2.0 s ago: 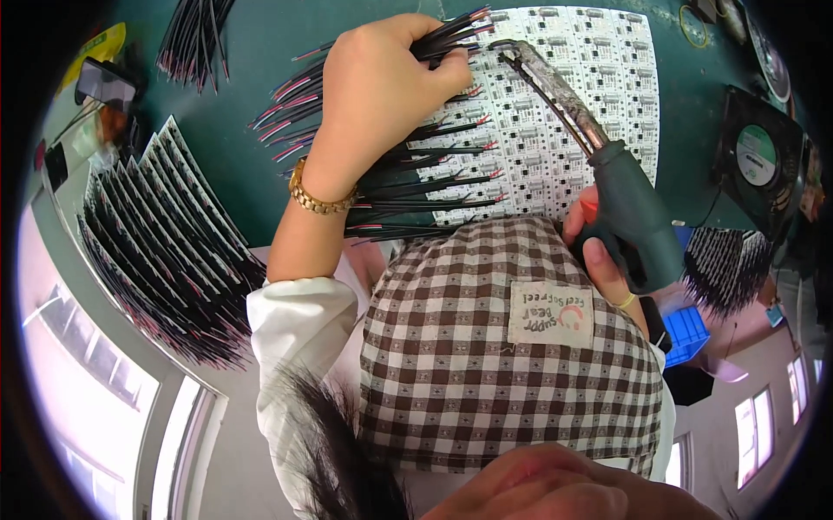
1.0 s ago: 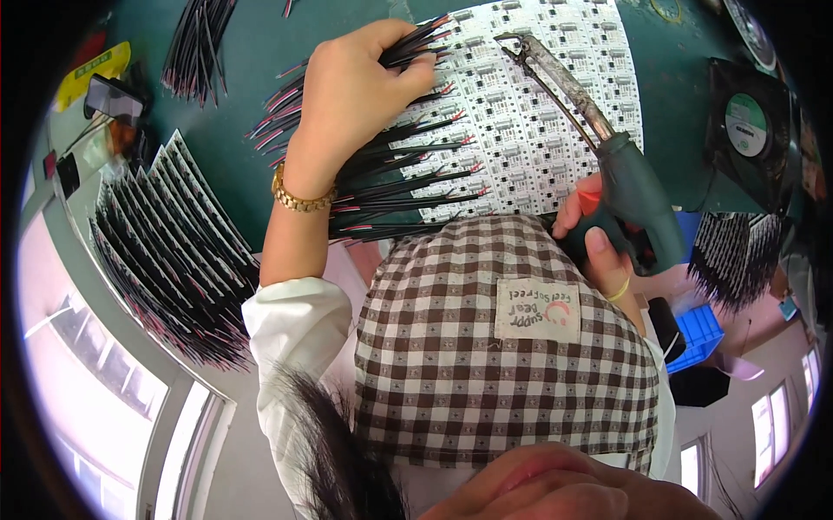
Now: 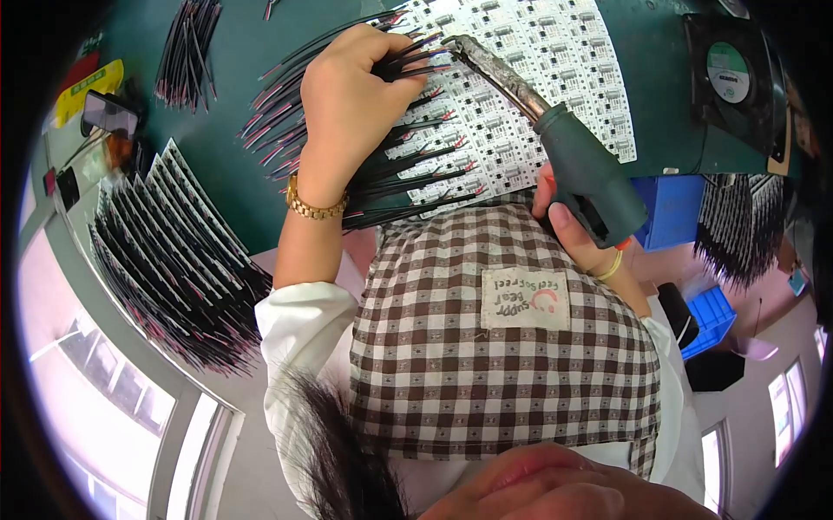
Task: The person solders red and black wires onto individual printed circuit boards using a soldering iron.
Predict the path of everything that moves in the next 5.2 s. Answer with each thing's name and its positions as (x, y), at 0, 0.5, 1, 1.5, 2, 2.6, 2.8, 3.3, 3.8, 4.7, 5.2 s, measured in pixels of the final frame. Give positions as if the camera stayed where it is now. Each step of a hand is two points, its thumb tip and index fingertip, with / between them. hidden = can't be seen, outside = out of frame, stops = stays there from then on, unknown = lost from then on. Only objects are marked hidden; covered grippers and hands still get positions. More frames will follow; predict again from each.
green soldering gun: (565, 135) (555, 140) (568, 157) (563, 150) (598, 172) (580, 174) (560, 171) (552, 161) (583, 188) (569, 193) (554, 193)
bunch of black wires: (398, 64) (400, 61) (396, 47) (408, 49) (394, 72) (393, 114) (415, 127) (414, 131) (409, 133) (402, 118) (409, 111)
left hand: (416, 73)/(406, 49) (415, 71)/(404, 47) (404, 62)/(395, 41) (416, 62)/(409, 40) (402, 90)/(402, 62) (392, 112)/(400, 84) (392, 124)/(429, 94) (389, 114)/(420, 88) (394, 118)/(419, 95) (428, 117)/(419, 101) (430, 110)/(420, 97)
right hand: (538, 213)/(536, 174) (535, 215)/(538, 193) (545, 231)/(545, 186) (553, 217)/(550, 205) (565, 248)/(559, 200) (554, 247)/(547, 202) (546, 246)/(539, 202) (537, 242)/(533, 214) (548, 252)/(543, 195) (545, 252)/(545, 212) (540, 255)/(533, 228)

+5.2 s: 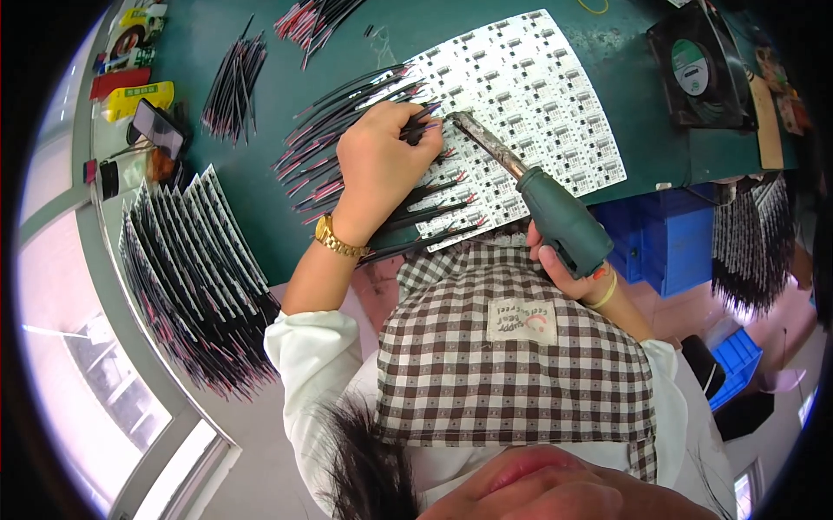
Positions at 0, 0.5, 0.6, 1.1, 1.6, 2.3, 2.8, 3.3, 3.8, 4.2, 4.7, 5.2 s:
green soldering gun: (541, 192) (572, 212) (578, 203) (548, 200) (546, 211) (577, 220) (563, 224) (553, 227) (568, 232) (554, 229) (571, 238) (586, 244)
bunch of black wires: (415, 127) (415, 126) (415, 128) (419, 129) (426, 137) (416, 138) (433, 154) (438, 154) (433, 156) (436, 157) (440, 160) (428, 184)
left hand: (431, 127)/(423, 116) (429, 127)/(417, 122) (431, 127)/(417, 122) (434, 130)/(420, 120) (435, 137)/(428, 120) (418, 138)/(412, 128) (452, 150)/(435, 148) (453, 152)/(437, 150) (450, 155)/(434, 153) (453, 157)/(437, 155) (452, 161)/(441, 157) (428, 192)/(424, 170)
right hand: (536, 252)/(527, 228) (548, 278)/(536, 213) (555, 275)/(545, 206) (546, 273)/(533, 226) (529, 271)/(526, 235) (564, 290)/(554, 226) (549, 289)/(544, 245) (536, 286)/(536, 260) (555, 294)/(549, 241) (539, 292)/(539, 268) (548, 297)/(552, 246) (567, 310)/(565, 248)

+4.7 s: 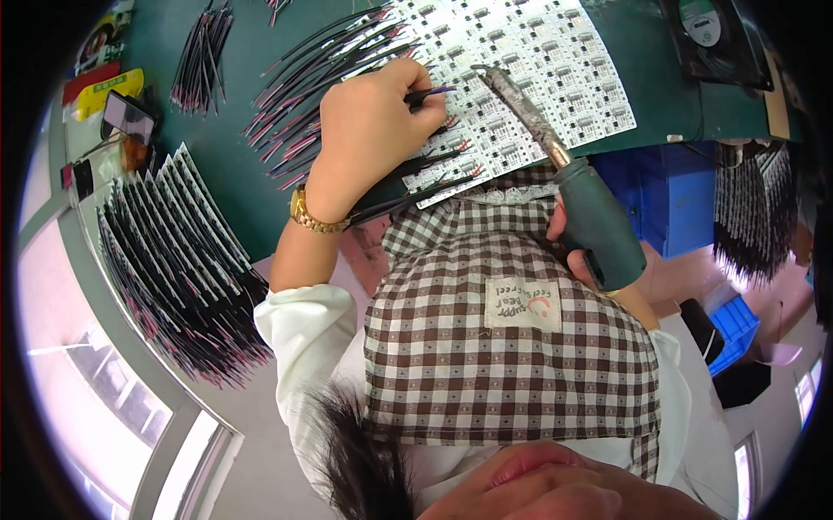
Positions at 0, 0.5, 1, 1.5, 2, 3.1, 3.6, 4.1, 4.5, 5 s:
green soldering gun: (581, 186) (599, 192) (599, 199) (574, 199) (585, 205) (595, 206) (614, 199) (611, 213) (593, 215) (613, 222)
bunch of black wires: (420, 96) (404, 116) (424, 120) (432, 125) (429, 127) (433, 128) hidden hidden hidden hidden
left hand: (434, 97)/(421, 92) (404, 126)/(397, 98) (445, 116)/(434, 105) (448, 122)/(434, 111) (444, 123)/(436, 118) (449, 127)/(442, 117) (447, 142)/(436, 122) (465, 146)/(459, 145) stops
right hand: (556, 255)/(558, 195) (579, 270)/(574, 197) (574, 272)/(573, 204) (560, 277)/(557, 225) (563, 277)/(559, 224) (582, 285)/(566, 218) (604, 280)/(582, 204) (606, 286)/(583, 221) (584, 285)/(577, 242) (591, 295)/(582, 230)

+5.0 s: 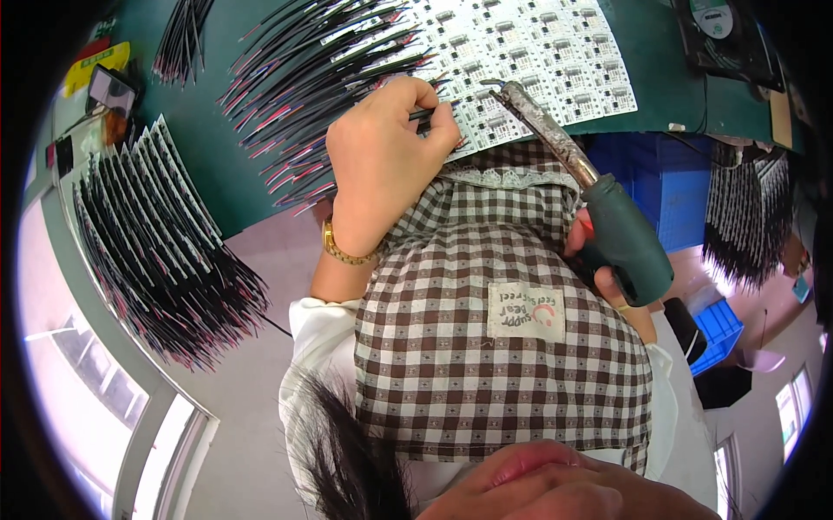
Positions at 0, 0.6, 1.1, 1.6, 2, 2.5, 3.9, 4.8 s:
green soldering gun: (610, 204) (592, 202) (593, 198) (610, 120) outside outside (618, 201) (589, 230)
small bunch of black wires: hidden hidden hidden hidden hidden outside (426, 195) (435, 176)
left hand: (441, 106)/(430, 110) (442, 110)/(432, 108) (435, 108)/(424, 102) (407, 105)/(397, 103) outside outside (443, 159)/(446, 153) (444, 153)/(441, 150)
right hand: (582, 285)/(574, 211) (578, 265)/(568, 238) (570, 271)/(561, 236) (613, 222)/(568, 135) (630, 66)/(543, 38) (616, 46)/(535, 32) (602, 289)/(568, 206) (570, 288)/(562, 253)

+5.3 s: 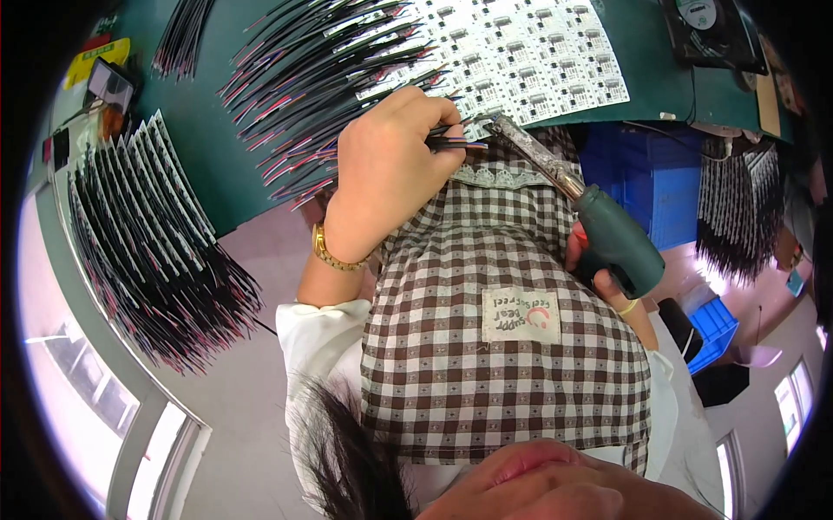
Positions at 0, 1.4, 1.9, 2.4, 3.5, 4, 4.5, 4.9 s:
green soldering gun: (600, 212) (687, 120) (712, 4) outside hidden hidden hidden hidden
right hand: (593, 272)/(575, 227) (691, 224)/(640, 142) (764, 113)/(678, 34) (748, 106)/(575, 8) (710, 4)/outside outside (644, 8)/outside outside

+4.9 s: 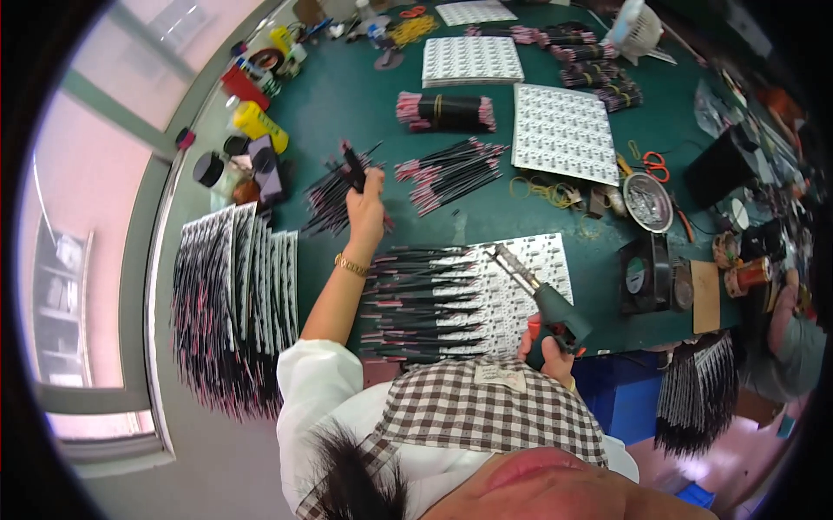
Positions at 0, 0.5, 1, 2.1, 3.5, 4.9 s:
green soldering gun: (548, 299) (551, 293) (542, 307) (567, 275) (544, 280) (550, 282)
bunch of red-tipped black wires: (359, 178) (372, 196) (362, 207) (462, 240) (483, 239) (482, 237)
left hand: (378, 170)/(382, 187) (370, 172)/(362, 160) (367, 190)/(358, 184) (470, 241)/(466, 232) (489, 244)/(486, 235) (487, 243)/(481, 239)
right hand: (543, 340)/(533, 317) (544, 332)/(533, 312) (535, 347)/(526, 324) (555, 311)/(551, 291) (532, 311)/(531, 308) (536, 311)/(535, 293)

